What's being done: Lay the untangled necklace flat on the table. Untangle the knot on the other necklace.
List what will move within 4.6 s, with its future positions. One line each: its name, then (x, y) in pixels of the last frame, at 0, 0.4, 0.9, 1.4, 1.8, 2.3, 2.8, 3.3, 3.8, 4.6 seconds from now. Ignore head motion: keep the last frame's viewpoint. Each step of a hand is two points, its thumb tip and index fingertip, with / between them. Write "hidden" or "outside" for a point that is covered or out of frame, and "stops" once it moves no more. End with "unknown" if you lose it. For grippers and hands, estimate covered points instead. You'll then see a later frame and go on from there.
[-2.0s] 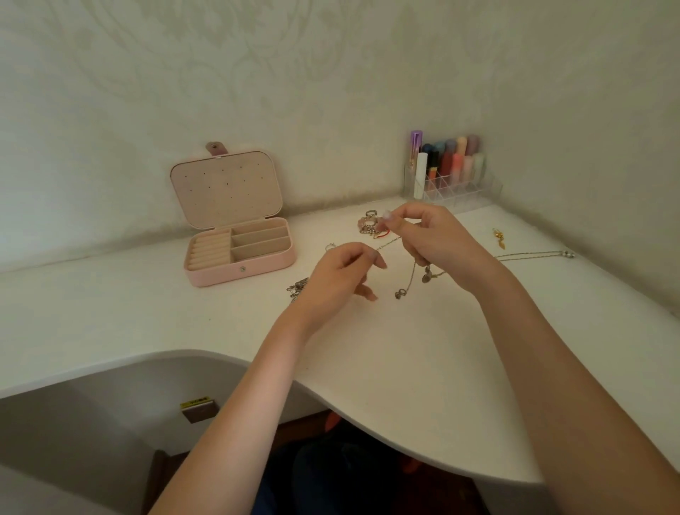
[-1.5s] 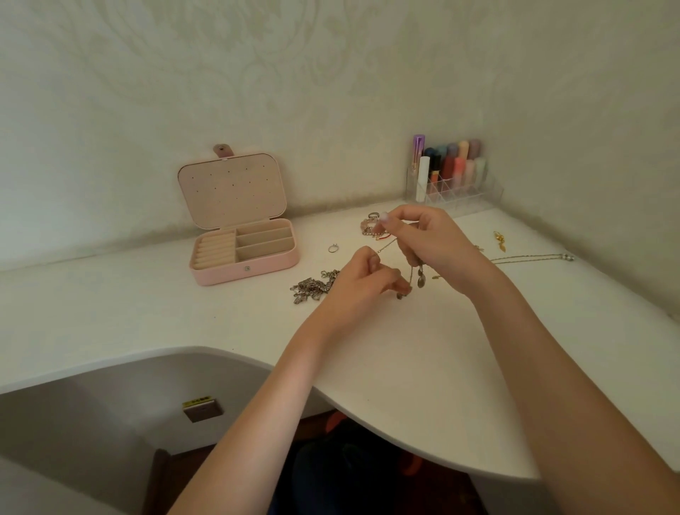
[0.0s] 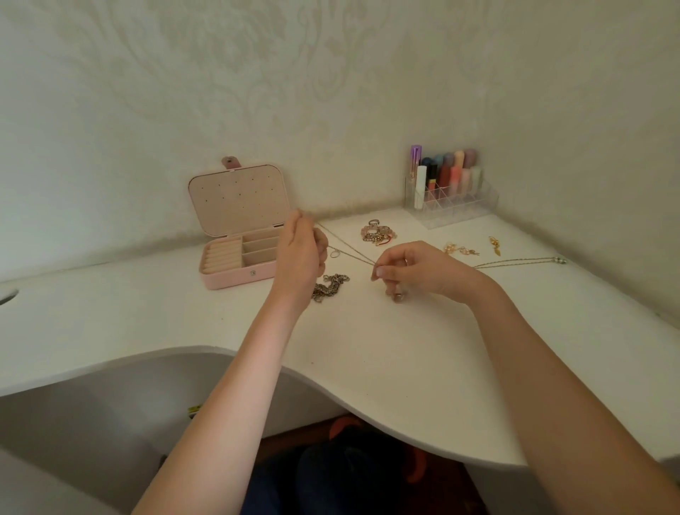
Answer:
silver necklace with dark pendant: (356, 256) (353, 253) (470, 266) (509, 283) (520, 283) (519, 281) (509, 281) stops
left hand: (309, 217)/(311, 229) (291, 238)/(300, 250) (401, 261)/(404, 280) (436, 273)/(440, 267) (509, 316)/(507, 289) (472, 298)/(469, 280) (482, 299)/(466, 255) (325, 284)/(318, 286) (302, 242)/(312, 264) (320, 263)/(319, 237)
right hand: (374, 271)/(372, 280) (411, 237)/(394, 245) (537, 252)/(534, 253) (571, 274)/(567, 274) (575, 271)/(568, 269) (581, 269)/(567, 258) (554, 267)/(556, 246) (351, 274)/(340, 253) (339, 250)/(331, 255) (316, 274)/(333, 291)

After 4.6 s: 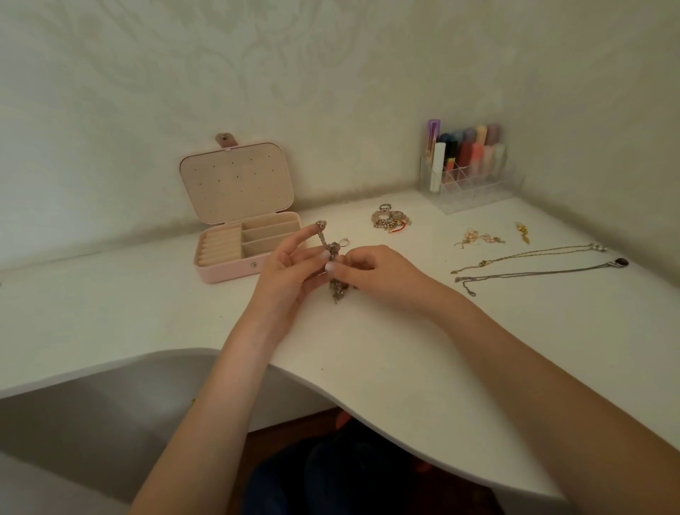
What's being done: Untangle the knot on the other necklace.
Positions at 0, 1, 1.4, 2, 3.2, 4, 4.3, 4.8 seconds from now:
tangled bunch of silver necklaces: (336, 274) (332, 278) (331, 279) (332, 280) (330, 283) stops
left hand: (328, 254)/(326, 224) (329, 246)/(314, 262) (332, 251)/(336, 255) (326, 248)/(332, 255) (314, 242)/(319, 255) (327, 241)/(332, 258) (322, 241)/(326, 256) (324, 242)/(326, 261)
right hand: (324, 267)/(343, 285) (350, 243)/(343, 242) (339, 255)/(334, 237) (344, 245)/(339, 247) (341, 247)/(336, 251) (332, 249)/(335, 256) (333, 258)/(336, 251) (344, 242)/(348, 247)

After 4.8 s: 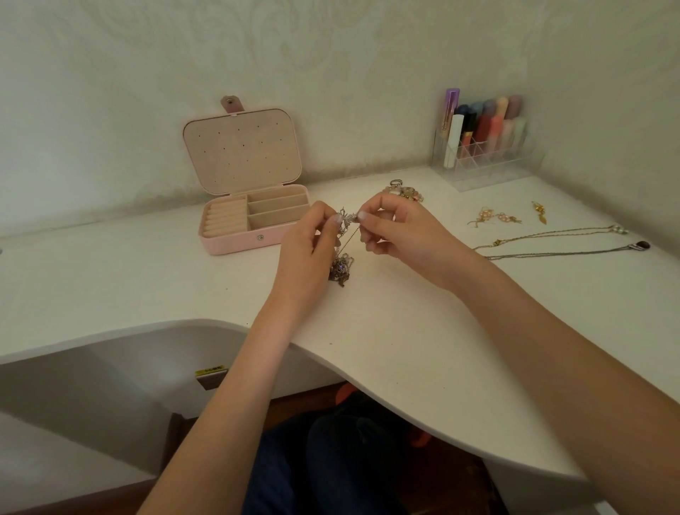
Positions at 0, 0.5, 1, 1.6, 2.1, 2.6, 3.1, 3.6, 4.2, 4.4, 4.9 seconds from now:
tangled bunch of silver necklaces: (340, 263) (338, 265) (339, 267) (338, 268) (337, 266) (341, 268) (333, 260) (326, 239) (325, 256) (331, 260) (343, 260)
left hand: (335, 215)/(336, 235) (328, 210)/(332, 230) (332, 212)/(335, 234) (316, 207)/(326, 224) (319, 201)/(324, 223) (345, 223)/(338, 222) (312, 218)/(317, 214) (310, 206)/(313, 213) (336, 200)/(317, 248) (342, 214)/(333, 248) (355, 244)/(355, 247)
right hand: (356, 216)/(360, 221) (359, 221)/(361, 228) (365, 218)/(371, 221) (352, 219)/(352, 229) (355, 225)/(352, 238) (356, 213)/(354, 214) (410, 162)/(406, 164) (451, 154)/(447, 151) (462, 147)/(456, 147) (482, 152)/(467, 152) (494, 152)/(497, 134)

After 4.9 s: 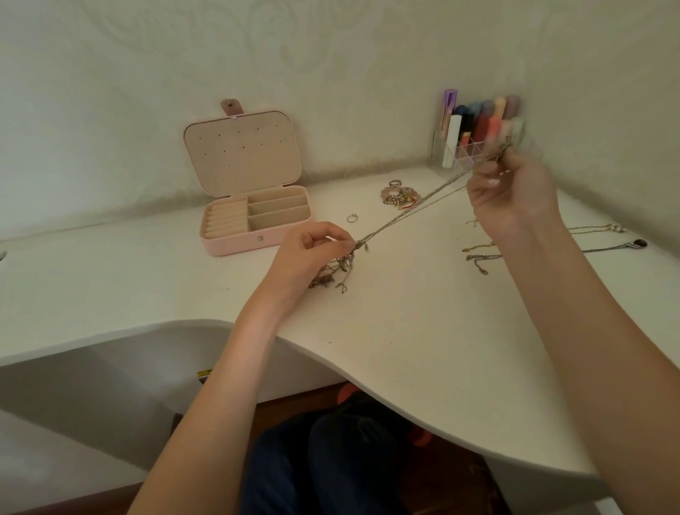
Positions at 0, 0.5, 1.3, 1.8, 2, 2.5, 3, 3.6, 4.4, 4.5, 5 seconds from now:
tangled bunch of silver necklaces: (342, 260) (340, 253) (334, 269) (342, 274) (348, 266) (354, 272) (352, 270) (349, 257) (364, 276) (361, 280) (348, 260)
left hand: (354, 244)/(354, 247) (316, 219)/(325, 228) (326, 222)/(344, 206) (325, 228)/(326, 196) (327, 226)/(331, 206) (309, 221)/(320, 184) (327, 231)/(321, 187) (334, 238)/(287, 176) (359, 265)/(311, 174) (356, 264)/(314, 178) (332, 229)/(327, 195)
right hand: (491, 152)/(493, 134) (484, 147)/(481, 144) (334, 245)/(321, 232) (354, 216)/(347, 229) (374, 203)/(373, 212) (357, 216)/(349, 223) (363, 200)/(366, 208) (380, 181)/(400, 195) (324, 251)/(330, 253) (319, 251)/(325, 258) (444, 139)/(436, 145)

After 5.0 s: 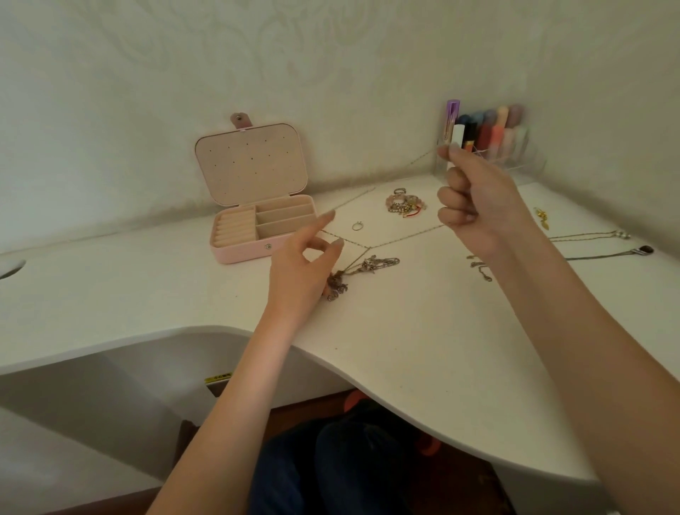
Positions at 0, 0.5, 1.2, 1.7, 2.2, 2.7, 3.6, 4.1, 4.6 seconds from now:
tangled bunch of silver necklaces: (354, 268) (365, 266) (358, 268) (359, 271) (301, 275) (326, 264) (285, 304) (314, 264) (307, 280)
left hand: (338, 237)/(332, 204) (359, 255)/(324, 189) (346, 247)/(311, 183) (353, 258)/(327, 197) (286, 254)/(299, 192) (314, 260)/(308, 218) (323, 271)/(308, 215) (311, 262)/(315, 215) (311, 262)/(314, 207)
right hand: (447, 149)/(439, 155) (441, 149)/(431, 152) (431, 182)/(425, 190) (449, 196)/(444, 205) (425, 189)/(423, 198) (390, 239)/(394, 247) (326, 259)/(321, 256) (339, 233)/(340, 251) (356, 205)/(360, 236)

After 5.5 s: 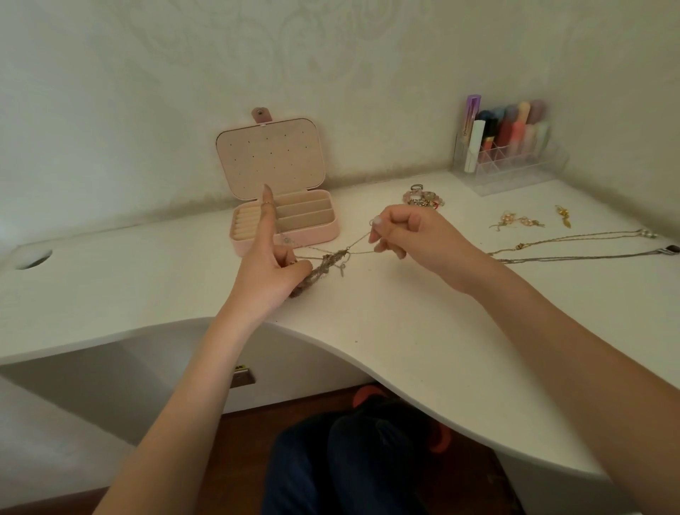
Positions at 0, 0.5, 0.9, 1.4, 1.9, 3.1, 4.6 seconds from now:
tangled bunch of silver necklaces: (324, 267) (398, 266) (377, 264) (369, 260) (354, 261) (359, 268) (360, 269)
left hand: (303, 263)/(267, 183) (257, 205)/(215, 175) (251, 205)/(236, 180) (214, 158)/(250, 185) (216, 148)/(259, 185) (352, 274)/(357, 250) (356, 267)/(322, 241)
right hand: (373, 219)/(372, 241) (393, 191)/(389, 211) (391, 190)/(381, 210) (382, 210)/(416, 245) (367, 275)/(361, 204) (365, 284)/(339, 200) (389, 240)/(355, 198)

